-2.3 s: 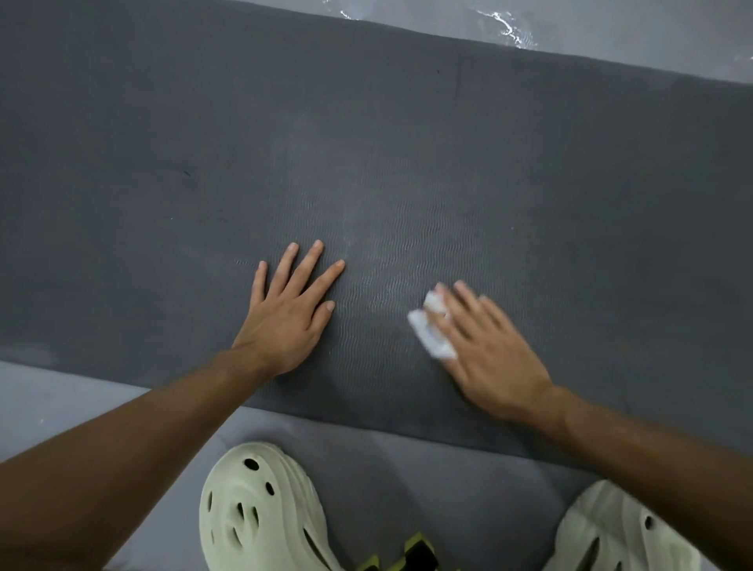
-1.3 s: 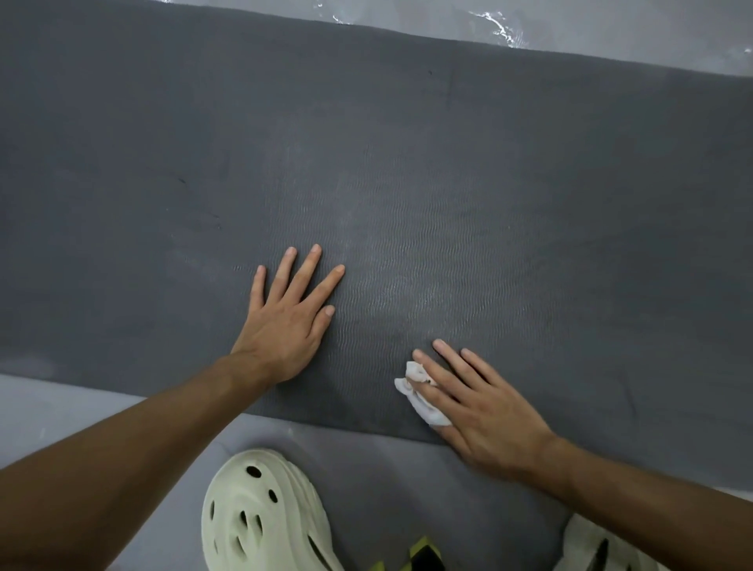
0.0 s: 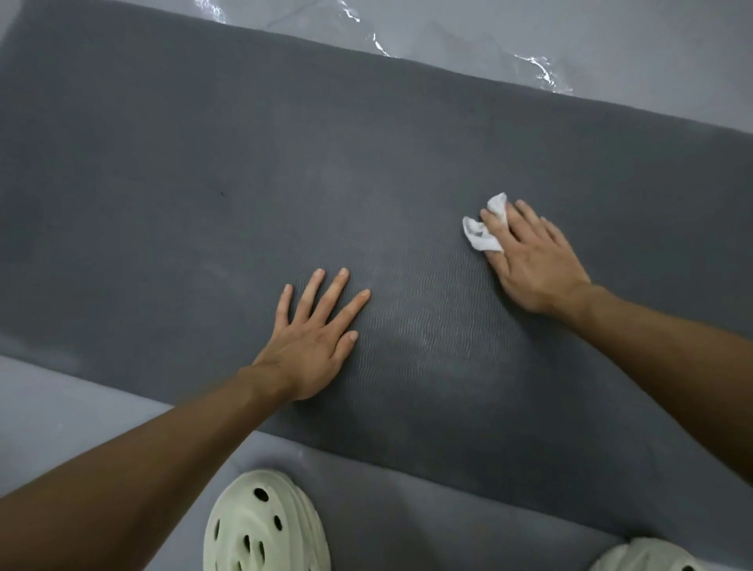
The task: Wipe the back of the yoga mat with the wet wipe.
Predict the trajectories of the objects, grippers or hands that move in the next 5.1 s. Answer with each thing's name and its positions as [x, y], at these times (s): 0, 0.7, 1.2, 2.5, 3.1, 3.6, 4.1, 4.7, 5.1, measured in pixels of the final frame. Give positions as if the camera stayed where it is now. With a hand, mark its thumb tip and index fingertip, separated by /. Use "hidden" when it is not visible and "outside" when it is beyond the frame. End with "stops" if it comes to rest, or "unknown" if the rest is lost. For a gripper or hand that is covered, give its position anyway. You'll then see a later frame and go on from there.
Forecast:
crumpled white wet wipe: [486, 226] [466, 373] [420, 359] [481, 96] [383, 213] [494, 113] [397, 250] [409, 284] [468, 250]
left hand: [351, 328]/[361, 286] [351, 327]/[361, 285] [345, 317]/[356, 279] [357, 193]/[350, 150] [348, 184]/[349, 148] [350, 182]/[348, 146] [350, 184]/[349, 146] [352, 233]/[349, 195] [348, 259]/[344, 220]
right hand: [492, 249]/[489, 214] [487, 388]/[457, 350] [431, 381]/[414, 337] [464, 133]/[478, 105] [394, 248]/[378, 211] [472, 149]/[493, 116] [399, 296]/[390, 249] [402, 340]/[403, 290] [448, 301]/[461, 251]

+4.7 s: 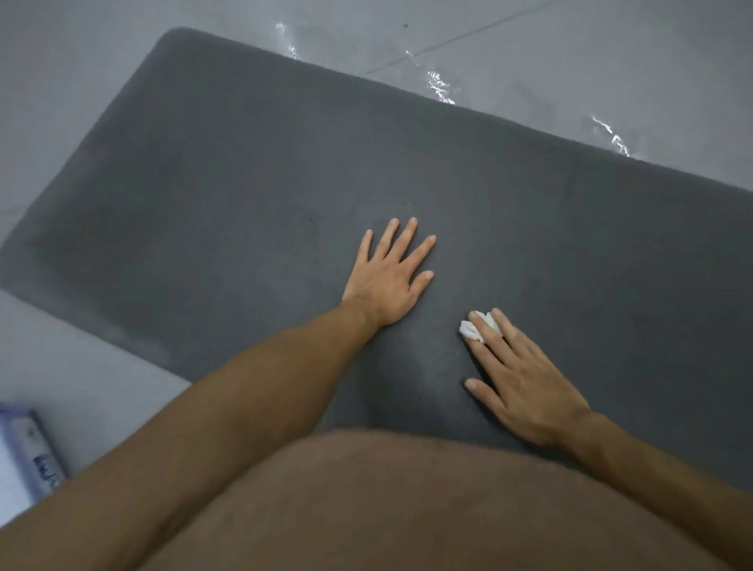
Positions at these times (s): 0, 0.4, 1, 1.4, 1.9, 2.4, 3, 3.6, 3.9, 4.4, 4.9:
crumpled white wet wipe: [479, 326] [537, 299] [490, 327] [494, 305] [561, 276] [534, 378] [637, 383] outside [746, 410] outside [666, 456]
left hand: [429, 269]/[428, 233] [422, 293]/[421, 256] [424, 294]/[423, 256] [426, 294]/[425, 257] [425, 293]/[424, 257] [459, 328]/[475, 297] [508, 355]/[567, 316] [620, 342]/[636, 306] [628, 361]/[639, 324] stops
right hand: [468, 379]/[470, 330] [512, 346]/[527, 298] [478, 382]/[479, 326] [468, 358]/[485, 304] [534, 315]/[551, 272] [526, 435]/[528, 379] [610, 439]/[623, 380] [728, 401]/outside [683, 440]/[720, 403] outside [631, 506]/[655, 449]

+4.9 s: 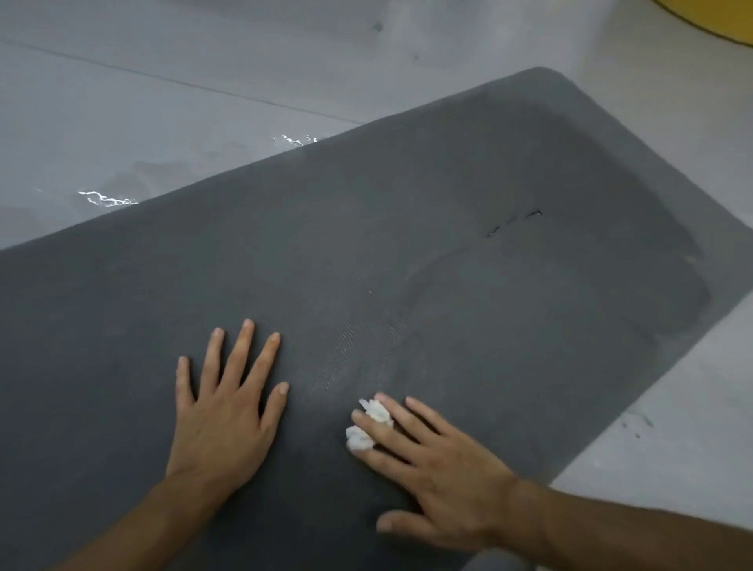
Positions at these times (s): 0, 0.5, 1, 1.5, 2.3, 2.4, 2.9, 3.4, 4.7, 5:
crumpled white wet wipe: [368, 425] [592, 316] [449, 271] [363, 256] [234, 191] [282, 159] [233, 195] [395, 209] [533, 305] [635, 252]
left hand: [277, 385]/[269, 338] [302, 380]/[297, 333] [272, 332]/[255, 293] [255, 320]/[212, 278] [258, 320]/[215, 281] [258, 320]/[214, 280] [256, 319]/[213, 277] [252, 317]/[220, 272] [399, 332]/[385, 295] [424, 268]/[407, 236]
right hand: [377, 508]/[358, 429] [556, 358]/[572, 313] [431, 320]/[436, 271] [348, 312]/[351, 262] [226, 231]/[227, 198] [267, 190]/[274, 162] [234, 234]/[224, 200] [374, 248]/[384, 213] [514, 353]/[521, 303] [599, 271]/[618, 251]

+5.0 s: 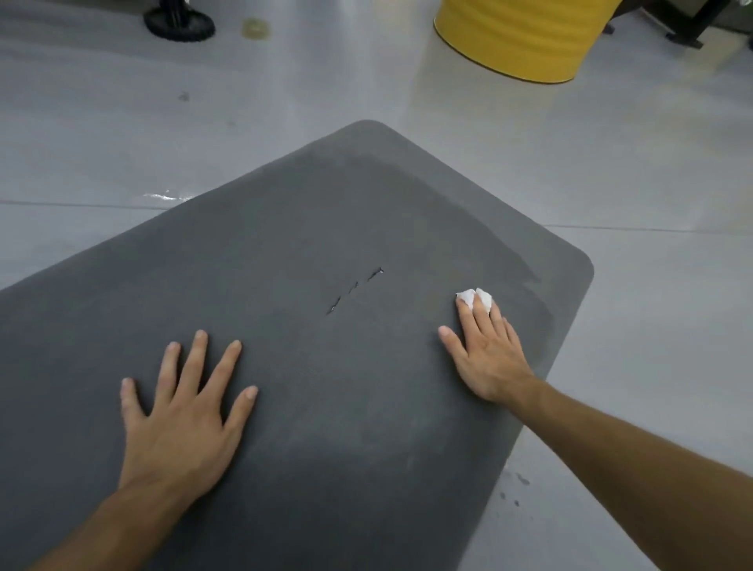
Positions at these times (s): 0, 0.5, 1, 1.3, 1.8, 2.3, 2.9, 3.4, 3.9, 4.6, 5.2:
crumpled white wet wipe: [474, 299] [351, 270] [333, 231] [320, 272] [380, 284] [495, 226] [491, 209] [466, 292] [530, 242] [575, 256] [555, 261]
left hand: [245, 385]/[230, 340] [273, 332]/[253, 296] [273, 333]/[253, 299] [274, 328]/[254, 295] [332, 294]/[323, 260] [406, 284]/[378, 256] [404, 287]/[381, 256] stops
right hand: [445, 328]/[463, 297] [344, 306]/[341, 271] [323, 267]/[324, 236] [329, 310]/[310, 275] [379, 326]/[370, 288] [474, 247]/[483, 227] [475, 228]/[480, 212] [464, 332]/[456, 297] [505, 265]/[517, 246] [547, 275]/[560, 259] [536, 289]/[547, 264]

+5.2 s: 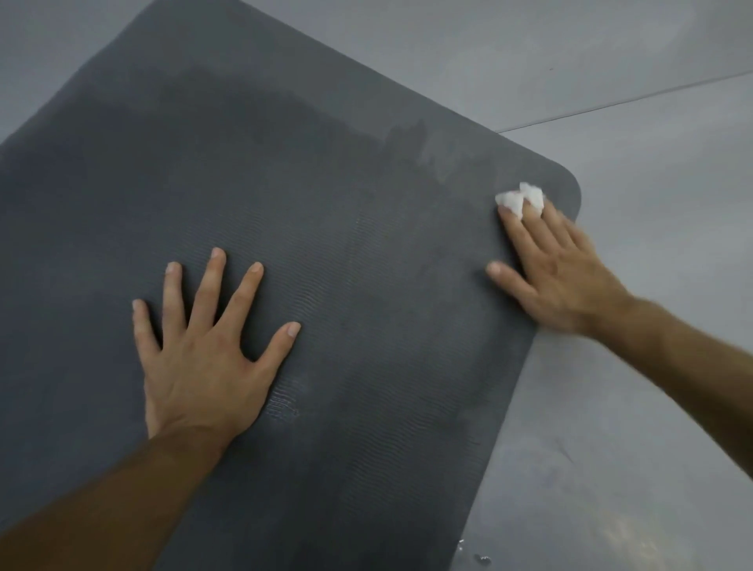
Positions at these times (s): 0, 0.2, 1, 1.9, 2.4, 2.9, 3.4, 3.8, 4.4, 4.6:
crumpled white wet wipe: [520, 200] [480, 147] [359, 105] [202, 119] [339, 72] [229, 114] [231, 114] [231, 114] [270, 100] [315, 156]
left hand: [288, 322]/[248, 265] [288, 323]/[249, 266] [288, 324]/[254, 270] [288, 325]/[257, 272] [289, 324]/[256, 272] [287, 324]/[256, 270] [287, 324]/[253, 270] [277, 224]/[251, 179] [292, 157]/[280, 105] [310, 205]/[317, 157]
right hand: [490, 264]/[509, 206] [430, 201]/[464, 150] [323, 157]/[345, 105] [171, 186]/[192, 117] [302, 119]/[326, 75] [233, 182]/[217, 139] [338, 183]/[348, 136] [339, 184]/[349, 133] [343, 184]/[350, 135] [346, 181]/[352, 133]

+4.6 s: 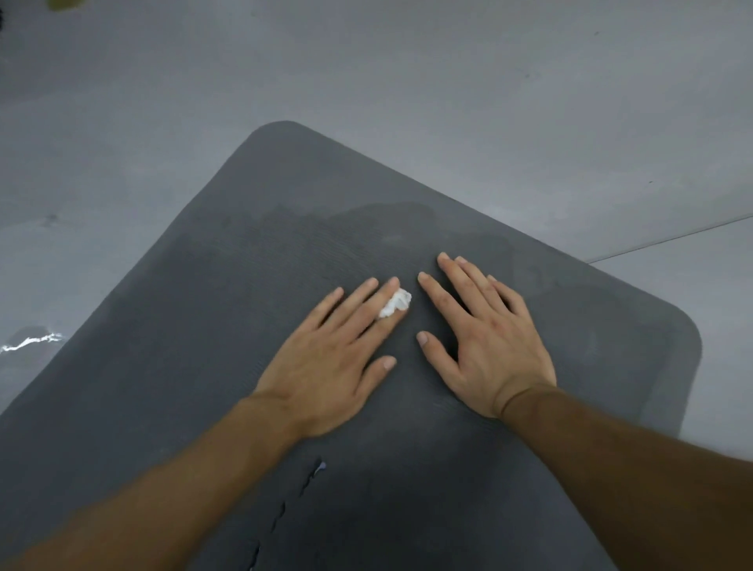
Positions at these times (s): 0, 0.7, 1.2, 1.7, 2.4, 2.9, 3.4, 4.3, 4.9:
crumpled white wet wipe: [394, 304] [377, 245] [334, 162] [320, 145] [365, 153] [299, 169] [220, 163] [253, 150] [231, 208]
left hand: [388, 355]/[395, 298] [374, 289]/[380, 239] [350, 198]/[334, 157] [333, 178]/[325, 144] [373, 182]/[372, 151] [314, 200]/[299, 160] [234, 179]/[220, 160] [281, 174]/[255, 142] [258, 233]/[235, 190]

